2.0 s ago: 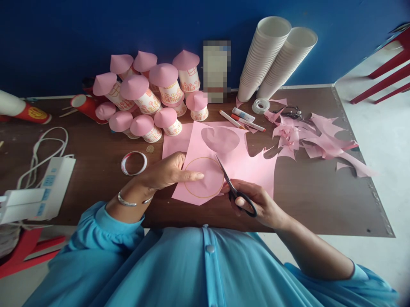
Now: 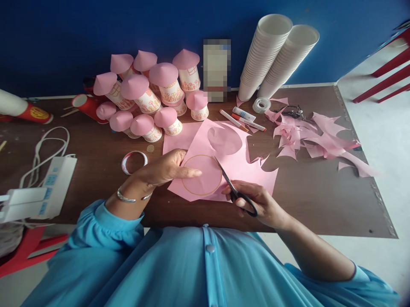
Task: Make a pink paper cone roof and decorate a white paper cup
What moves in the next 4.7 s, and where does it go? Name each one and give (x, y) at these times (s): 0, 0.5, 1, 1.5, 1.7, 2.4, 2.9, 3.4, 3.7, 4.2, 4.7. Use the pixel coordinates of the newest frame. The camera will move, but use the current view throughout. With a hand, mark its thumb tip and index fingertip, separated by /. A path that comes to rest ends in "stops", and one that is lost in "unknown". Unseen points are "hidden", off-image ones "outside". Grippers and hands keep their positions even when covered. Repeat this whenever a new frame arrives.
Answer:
left hand: (208, 178)/(197, 178) (203, 179)/(196, 174) (203, 176)/(200, 172) (202, 176)/(198, 168) (202, 172)/(196, 165) (203, 172)/(191, 168) (203, 171)/(189, 166) (205, 173)/(193, 167) (206, 173)/(204, 167) stops
right hand: (234, 199)/(225, 200) (235, 201)/(226, 200) (234, 200)/(224, 200) (235, 201)/(224, 199) (234, 200)/(224, 199) (234, 197)/(225, 198) (235, 198)/(226, 198) (234, 197)/(222, 190) (233, 198)/(226, 193) (234, 196)/(230, 198) (235, 196)/(226, 195)

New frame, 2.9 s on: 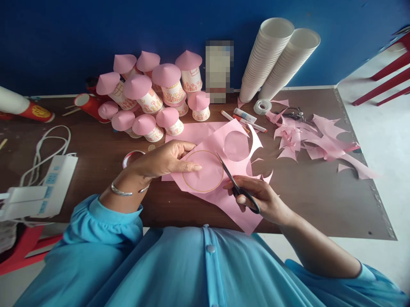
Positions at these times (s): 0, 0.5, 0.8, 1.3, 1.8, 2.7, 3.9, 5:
left hand: (204, 171)/(191, 165) (206, 173)/(194, 167) (207, 173)/(206, 167) (208, 173)/(205, 168) (208, 173)/(204, 168) (206, 173)/(191, 167) (195, 170)/(194, 160) (203, 167)/(207, 151)
right hand: (237, 198)/(227, 198) (235, 197)/(223, 190) (235, 197)/(227, 194) (236, 196)/(231, 198) (236, 196)/(227, 195) (235, 197)/(229, 198) (232, 197)/(224, 196) (231, 195)/(224, 195)

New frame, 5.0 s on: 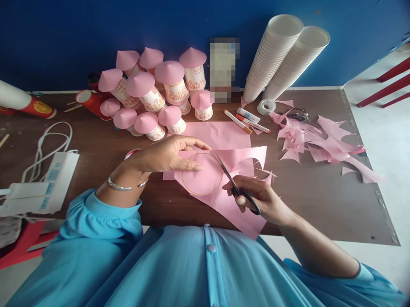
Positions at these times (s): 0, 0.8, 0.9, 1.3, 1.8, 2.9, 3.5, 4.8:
left hand: (206, 168)/(210, 151) (207, 170)/(213, 153) (207, 170)/(213, 153) (207, 169)/(213, 153) (206, 168)/(211, 147) (207, 157)/(207, 152) (209, 160)/(211, 155) (209, 161)/(207, 159)

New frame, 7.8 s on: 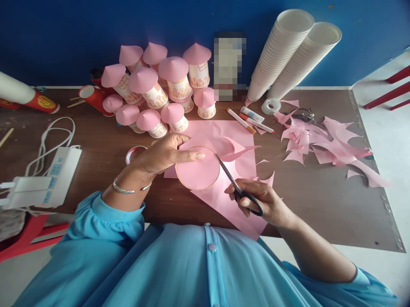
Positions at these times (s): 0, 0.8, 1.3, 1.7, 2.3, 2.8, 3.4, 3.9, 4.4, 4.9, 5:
right hand: (239, 201)/(227, 197) (238, 202)/(225, 196) (237, 200)/(224, 196) (238, 199)/(226, 197) (237, 199)/(226, 195) (236, 198)/(226, 195) (233, 197)/(224, 194) (231, 199)/(224, 197) stops

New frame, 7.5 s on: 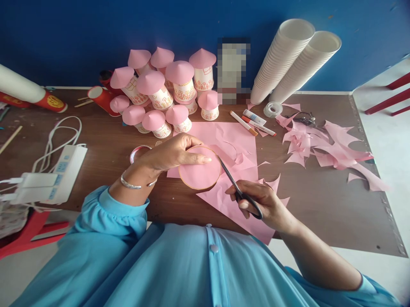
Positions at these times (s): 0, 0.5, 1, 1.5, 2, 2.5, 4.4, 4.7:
black-handled scissors: (239, 191) (239, 191) (235, 185) (229, 176) (225, 170) (226, 170) (231, 166) (232, 165)
pink paper with a drawn circle: (199, 167) (199, 162) (198, 161) (192, 153) (190, 151) (191, 150) hidden (202, 145)
left hand: (212, 162)/(191, 160) (211, 156)/(203, 159) (210, 154)/(199, 158) (204, 146)/(192, 150) (203, 143)/(191, 148) (203, 142)/(191, 148) unknown
right hand: (239, 203)/(227, 197) (239, 201)/(227, 196) (234, 195)/(225, 193) (227, 184)/(220, 186) (222, 177)/(215, 178) (224, 176)/(217, 178) (228, 172)/(223, 177) (229, 173)/(230, 178)

